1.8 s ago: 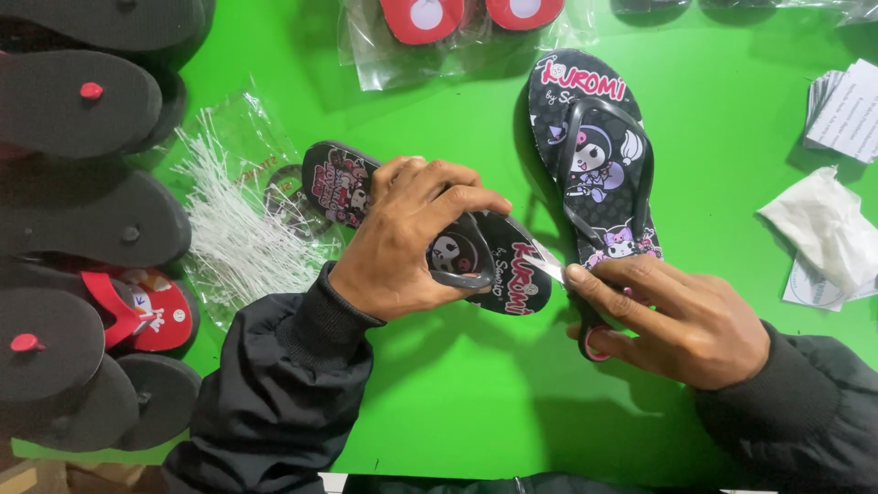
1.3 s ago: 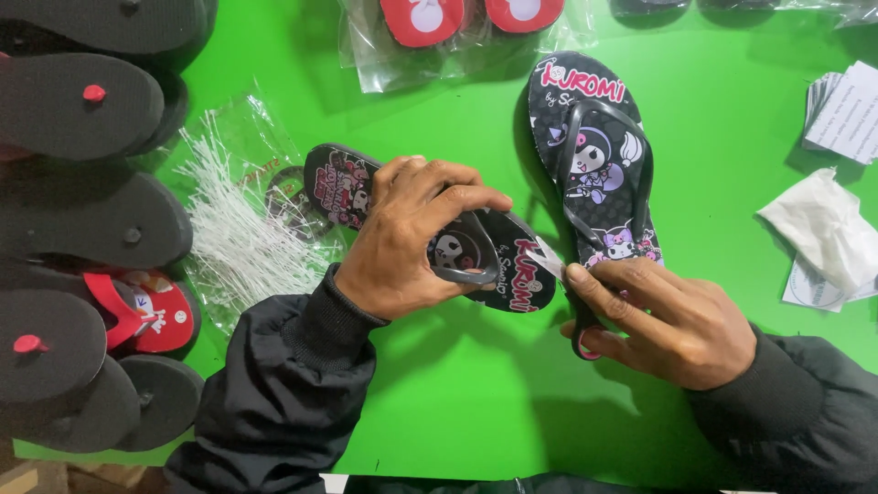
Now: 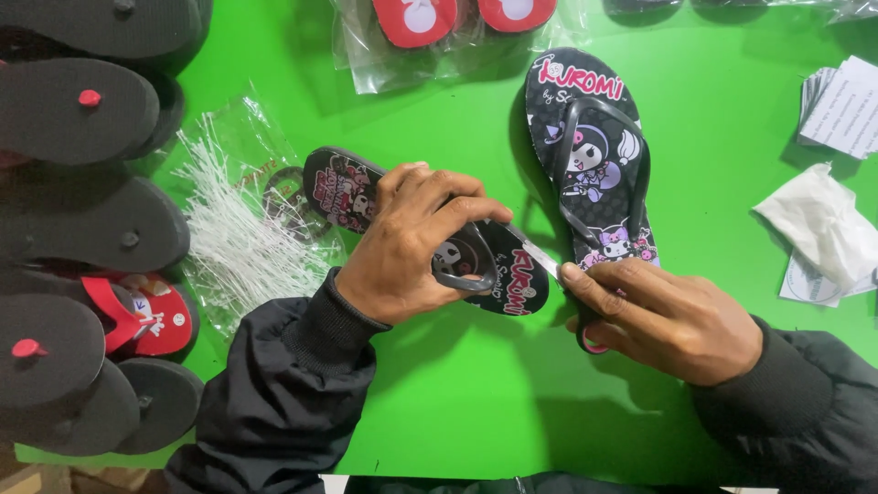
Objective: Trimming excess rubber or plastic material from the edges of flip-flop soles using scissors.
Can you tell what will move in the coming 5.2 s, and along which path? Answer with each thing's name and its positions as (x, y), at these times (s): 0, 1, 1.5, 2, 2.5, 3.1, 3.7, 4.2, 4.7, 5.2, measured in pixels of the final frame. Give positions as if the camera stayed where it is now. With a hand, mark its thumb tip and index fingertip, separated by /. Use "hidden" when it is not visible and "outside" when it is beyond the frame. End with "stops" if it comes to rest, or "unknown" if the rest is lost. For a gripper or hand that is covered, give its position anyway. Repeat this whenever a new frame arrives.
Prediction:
black Kuromi flip-flop: (428, 232) (442, 245) (437, 244) (451, 236) (445, 224) (442, 218) (426, 226) (432, 229) (438, 234) (441, 235)
black and pink scissors: (572, 295) (570, 298) (559, 303) (552, 300) (545, 313) (539, 312) (544, 304) (542, 293) stops
black Kuromi flip-flop: (595, 170) (584, 170) (574, 180) stops
left hand: (498, 278)/(503, 213) (491, 313)/(503, 215) (445, 266)/(375, 194) (416, 251)/(382, 197) (442, 253)/(435, 205) (453, 237)/(447, 192) (455, 245)/(435, 202) (461, 248)/(428, 187) (471, 257)/(439, 197) (469, 255)/(431, 190)
right hand: (589, 325)/(572, 274) (584, 333)/(566, 276) (568, 337)/(554, 278) (562, 332)/(548, 271) (548, 335)/(545, 293) (545, 342)/(540, 292) (545, 348)/(543, 281) (551, 323)/(542, 272) (549, 341)/(542, 277) (556, 328)/(547, 276)

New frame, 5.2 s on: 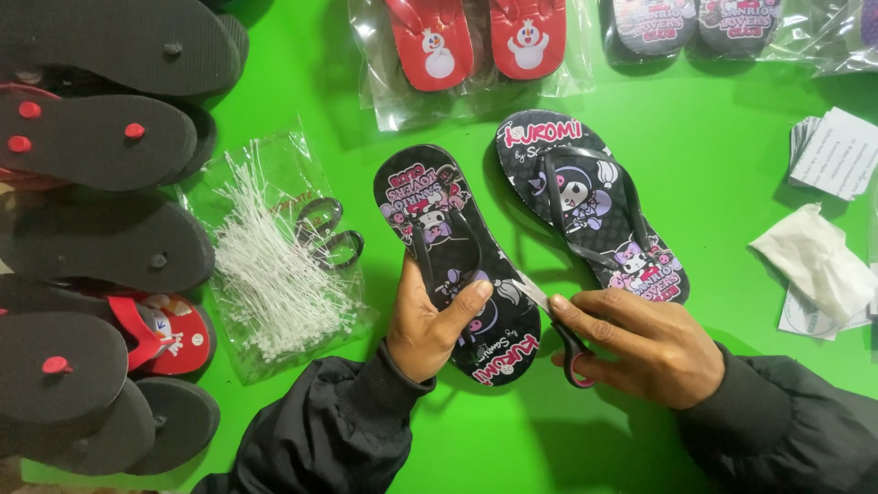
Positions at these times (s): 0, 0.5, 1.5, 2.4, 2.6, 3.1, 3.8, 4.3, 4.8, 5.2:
black Kuromi flip-flop: (457, 263) (459, 265) (462, 266) (461, 267) (463, 267) (472, 271) (475, 273) (478, 274) stops
left hand: (484, 284)/(448, 221) (489, 287)/(456, 221) (491, 289)/(461, 224) (491, 289)/(461, 225) (492, 290)/(460, 225) (501, 295)/(470, 225) (505, 299)/(477, 232) (509, 303)/(481, 235) (507, 303)/(484, 242) (512, 306)/(491, 247)
right hand: (566, 355)/(558, 305) (564, 363)/(555, 307) (562, 367)/(556, 306) (566, 356)/(555, 305) (558, 369)/(555, 306) (565, 361)/(558, 305) (557, 373)/(556, 302) stops

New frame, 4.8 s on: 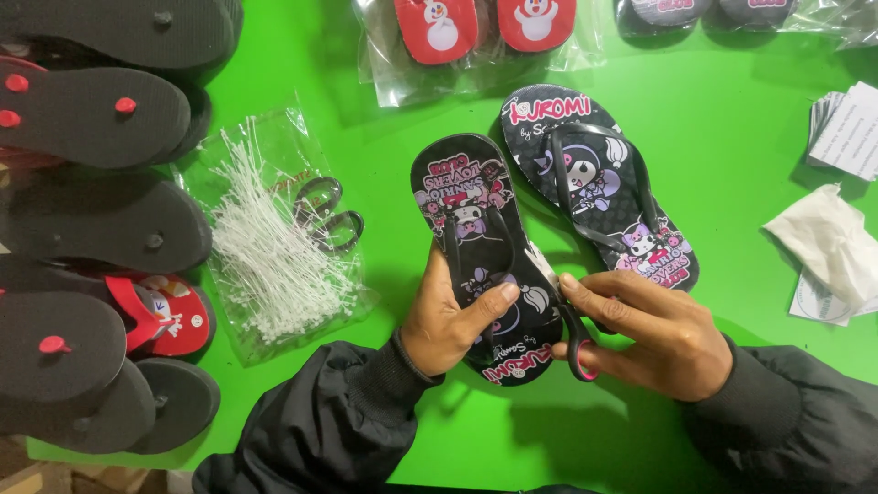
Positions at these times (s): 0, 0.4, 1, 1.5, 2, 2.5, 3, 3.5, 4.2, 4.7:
black Kuromi flip-flop: (483, 258) (487, 261) (487, 261) (502, 283) (496, 340) (505, 347) (505, 346) (491, 350) (468, 356) (461, 359)
black and pink scissors: (567, 310) (567, 310) (569, 307) (582, 304) (568, 320) (571, 325) (573, 325) (575, 323) (574, 332) (578, 338)
left hand: (511, 287)/(487, 224) (516, 290)/(495, 229) (518, 295)/(496, 230) (505, 314)/(522, 254) (503, 297)/(472, 231) (511, 306)/(476, 245) (513, 305)/(479, 244) (509, 312)/(487, 248) (502, 324)/(495, 257) (500, 332)/(501, 275)
right hand: (566, 355)/(565, 287) (562, 356)/(564, 287) (565, 357)/(565, 284) (571, 357)/(583, 277) (562, 371)/(565, 295) (564, 377)/(568, 302) (565, 381)/(569, 301) (571, 377)/(571, 301) (579, 380)/(568, 308) (585, 391)/(568, 315)

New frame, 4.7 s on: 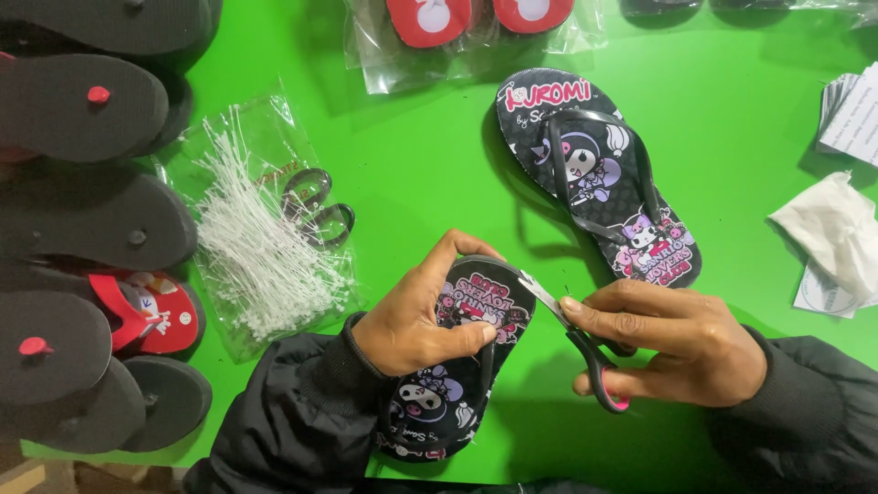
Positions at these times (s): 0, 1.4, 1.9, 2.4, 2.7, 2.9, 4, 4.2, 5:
black Kuromi flip-flop: (456, 358) (496, 372) (615, 245) (632, 226) (526, 241) (466, 243) (447, 240) (448, 230) (402, 200)
black and pink scissors: (576, 335) (603, 292) (820, 184) (844, 174) (719, 231) (636, 289) (557, 338) (553, 335) (546, 338)
left hand: (495, 330)/(496, 271) (535, 345)/(514, 270) (464, 251)/(492, 243) (405, 346)/(500, 223) (488, 299)/(495, 264) (442, 261)/(435, 201) (364, 232)/(350, 199) (459, 271)/(399, 160) (420, 231)/(357, 187)
right hand: (583, 389)/(566, 311) (589, 343)/(590, 238) (771, 225)/(836, 129) (801, 197)/(875, 118) (670, 269)/(740, 183) (601, 335)/(643, 260) (552, 385)/(536, 305) (556, 367)/(531, 308) (542, 371)/(531, 311)

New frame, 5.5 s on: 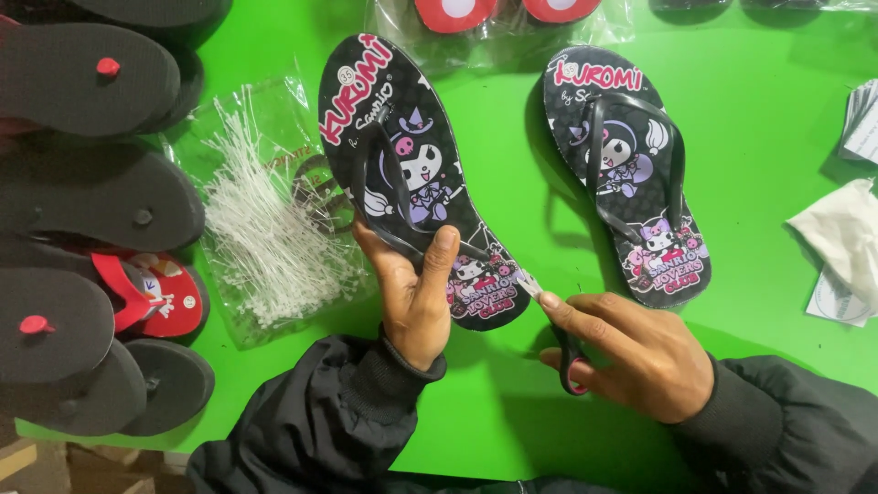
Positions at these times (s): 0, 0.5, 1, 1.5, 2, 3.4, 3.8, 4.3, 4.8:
black Kuromi flip-flop: (425, 189) (443, 193) (447, 194) (453, 196) (459, 200) (467, 204) (471, 204) (447, 194) (451, 198)
left hand: (448, 230)/(385, 183) (464, 237)/(408, 189) (467, 239)/(414, 192) (471, 243)/(421, 196) (475, 242)/(425, 195) (485, 248)/(434, 198) (487, 250)/(435, 198) (466, 234)/(417, 190) (467, 234)/(419, 189)
right hand: (550, 356)/(551, 299) (554, 359)/(548, 301) (550, 370)/(549, 301) (554, 377)/(550, 305) (552, 370)/(550, 303) (551, 372)/(549, 301) (552, 368)/(550, 303) stops

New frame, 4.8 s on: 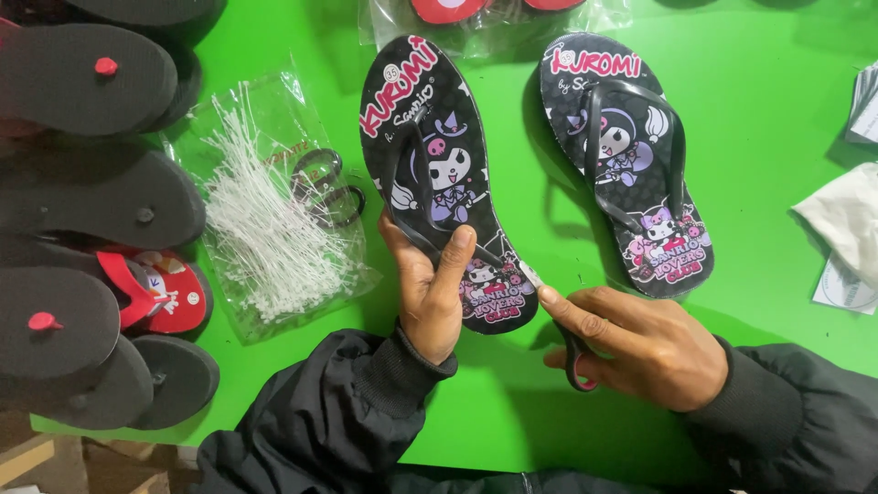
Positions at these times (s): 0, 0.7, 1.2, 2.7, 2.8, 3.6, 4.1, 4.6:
black Kuromi flip-flop: (449, 192) (440, 189) (446, 192) (460, 196) (461, 197) (469, 200) (476, 202) (462, 198)
black and pink scissors: (562, 324) (559, 326) (557, 328) (562, 327) (562, 327) (563, 323) (565, 322) (570, 303)
left hand: (465, 228)/(417, 183) (456, 226)/(405, 182) (465, 230)/(417, 187) (479, 237)/(429, 185) (480, 240)/(431, 191) (485, 244)/(434, 189) (491, 245)/(443, 191) (482, 237)/(435, 187)
right hand: (558, 359)/(547, 295) (560, 354)/(544, 299) (550, 363)/(544, 299) (554, 375)/(547, 300) (555, 374)/(546, 301) (554, 365)/(548, 294) (555, 357)/(550, 293) (559, 349)/(560, 275)

